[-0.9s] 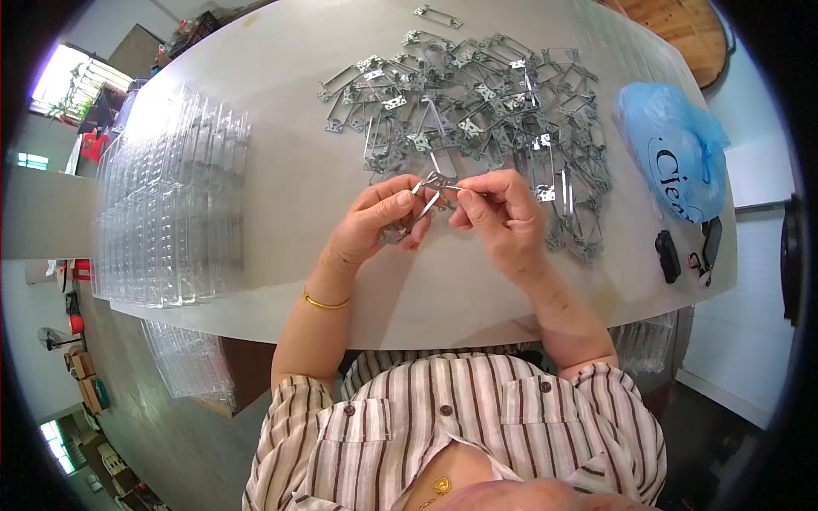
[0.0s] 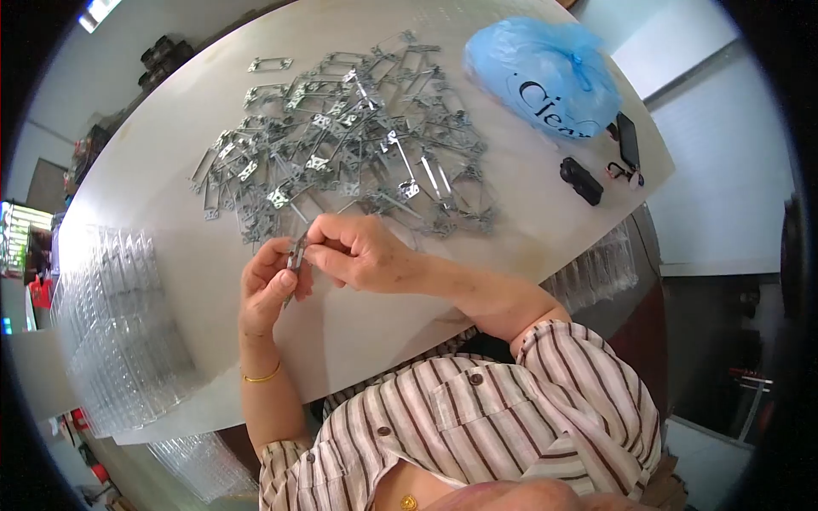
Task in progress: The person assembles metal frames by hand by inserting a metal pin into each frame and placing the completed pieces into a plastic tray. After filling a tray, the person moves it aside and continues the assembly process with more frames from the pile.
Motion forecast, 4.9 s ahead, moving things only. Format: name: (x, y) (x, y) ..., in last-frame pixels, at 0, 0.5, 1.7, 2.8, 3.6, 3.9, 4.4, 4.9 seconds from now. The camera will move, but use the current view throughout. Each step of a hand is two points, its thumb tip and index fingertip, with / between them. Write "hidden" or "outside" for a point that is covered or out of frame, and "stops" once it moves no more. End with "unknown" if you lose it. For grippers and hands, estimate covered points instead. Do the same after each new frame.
rectangular metal frame: (293, 271) (267, 259) (274, 239) (279, 267) (291, 252) (295, 260) (299, 283) (275, 265)
thin metal pin: (304, 240) hidden (275, 226) (307, 234) (321, 223) (316, 229) (312, 229) (307, 230)
left hand: (291, 273)/(298, 244) (256, 261)/(277, 231) (260, 261)/(267, 219) (269, 247)/(288, 262) (293, 254)/(303, 264) (303, 259)/(309, 268) (325, 279)/(325, 285) (265, 247)/(284, 255)
right hand: (316, 255)/(322, 259) (315, 251)/(318, 258) (323, 218)/(320, 219) (320, 239)/(323, 234) (315, 235)/(318, 225) (316, 233)/(316, 233) (321, 222)/(322, 231) (317, 229)/(318, 233)

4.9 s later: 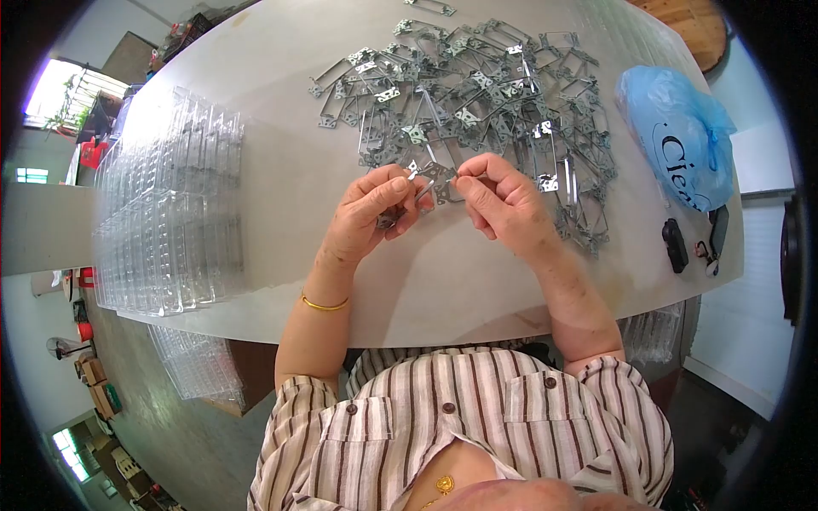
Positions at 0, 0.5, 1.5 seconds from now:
rectangular metal frame: (403, 199) (406, 204) (428, 222)
left hand: (400, 176)/(415, 193) (406, 181)/(419, 203) (430, 213)/(430, 236)

